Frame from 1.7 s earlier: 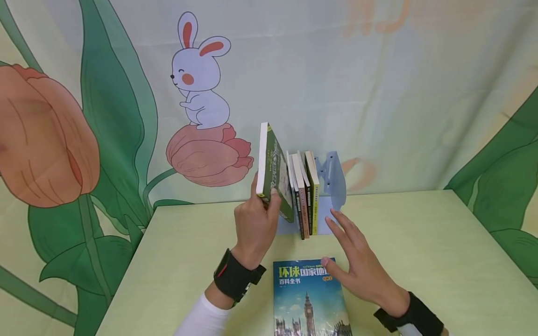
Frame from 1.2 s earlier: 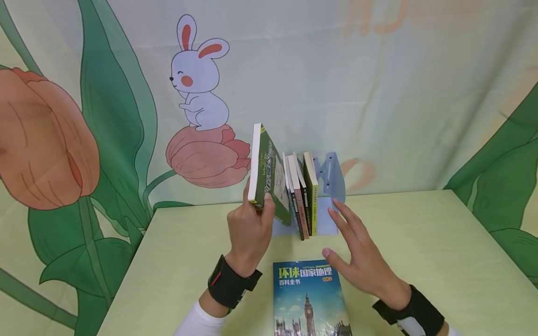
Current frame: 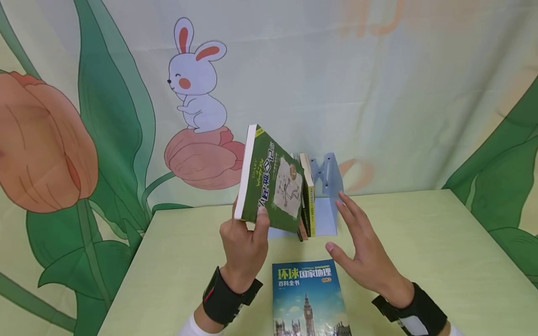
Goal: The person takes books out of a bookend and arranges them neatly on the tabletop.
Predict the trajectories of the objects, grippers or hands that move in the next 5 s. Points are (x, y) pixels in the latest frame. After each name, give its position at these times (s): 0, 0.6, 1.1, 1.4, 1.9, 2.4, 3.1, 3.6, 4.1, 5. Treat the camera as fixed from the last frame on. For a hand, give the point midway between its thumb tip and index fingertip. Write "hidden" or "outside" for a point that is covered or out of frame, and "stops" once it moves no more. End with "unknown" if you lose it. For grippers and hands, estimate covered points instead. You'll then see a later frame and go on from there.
green Diary of a Wimpy Kid book: (272, 181) (274, 197) (282, 209) (286, 216) (292, 225) (297, 235) (301, 248) (306, 258) (308, 259) (310, 253)
left hand: (253, 194) (251, 206) (258, 216) (259, 216) (261, 221) (265, 225) (269, 229) stops

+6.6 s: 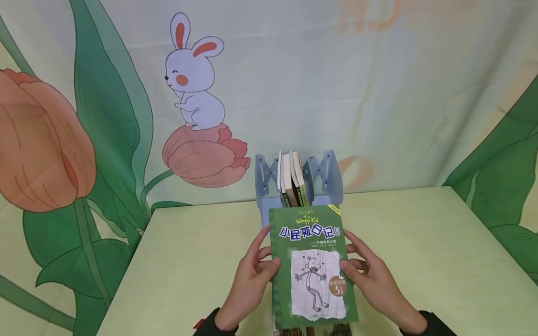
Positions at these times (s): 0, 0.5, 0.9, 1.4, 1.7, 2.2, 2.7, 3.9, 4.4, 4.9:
green Diary of a Wimpy Kid book: (312, 266) (312, 278) (313, 287) (312, 294) (313, 298) (312, 302) (312, 305) stops
left hand: (268, 233) (269, 244) (270, 253) (272, 260) (273, 263) (273, 271) (272, 275) (270, 278) (269, 277) (271, 272)
right hand: (327, 237) (324, 248) (324, 256) (324, 264) (323, 268) (322, 274) (321, 278) (323, 283) (323, 280) (323, 273)

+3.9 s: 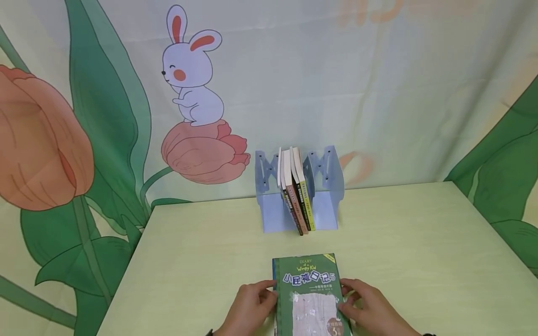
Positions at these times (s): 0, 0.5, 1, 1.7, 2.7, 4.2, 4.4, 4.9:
left hand: (271, 275) (269, 274) (271, 269) (276, 260) (268, 241) (263, 204) (264, 203) (269, 193)
right hand: (323, 279) (324, 276) (324, 270) (323, 261) (324, 252) stops

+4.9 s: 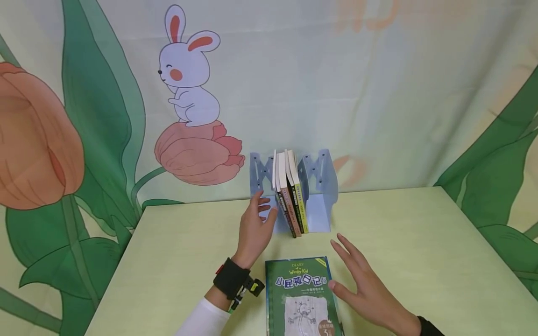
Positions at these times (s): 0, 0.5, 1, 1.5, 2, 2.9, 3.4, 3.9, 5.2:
left hand: (264, 195) (267, 189) (270, 185) (270, 184) (270, 184) (270, 188) (271, 190) (270, 190) (266, 194)

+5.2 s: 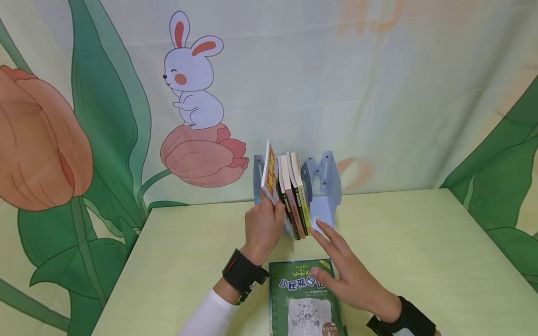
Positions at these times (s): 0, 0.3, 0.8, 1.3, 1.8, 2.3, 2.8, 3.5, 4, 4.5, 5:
thin pale blue book with red title and cartoon cover: (274, 186) (273, 184) (271, 182) (269, 179) (266, 176) (261, 173) (255, 170) (252, 171) (248, 174) (252, 183) (261, 194)
left hand: (269, 196) (268, 195) (266, 193) (261, 185) (257, 183) (253, 183) (247, 183) (242, 188) (238, 189) (239, 192) (245, 198)

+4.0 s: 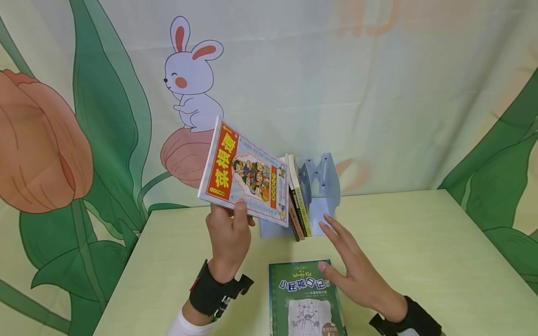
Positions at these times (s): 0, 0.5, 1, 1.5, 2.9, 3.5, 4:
thin pale blue book with red title and cartoon cover: (248, 175) (251, 184) (260, 196) (267, 205) (290, 231) (301, 248) (306, 254)
left hand: (237, 191) (238, 194) (244, 200) (250, 207) (265, 227) (273, 235) (276, 237)

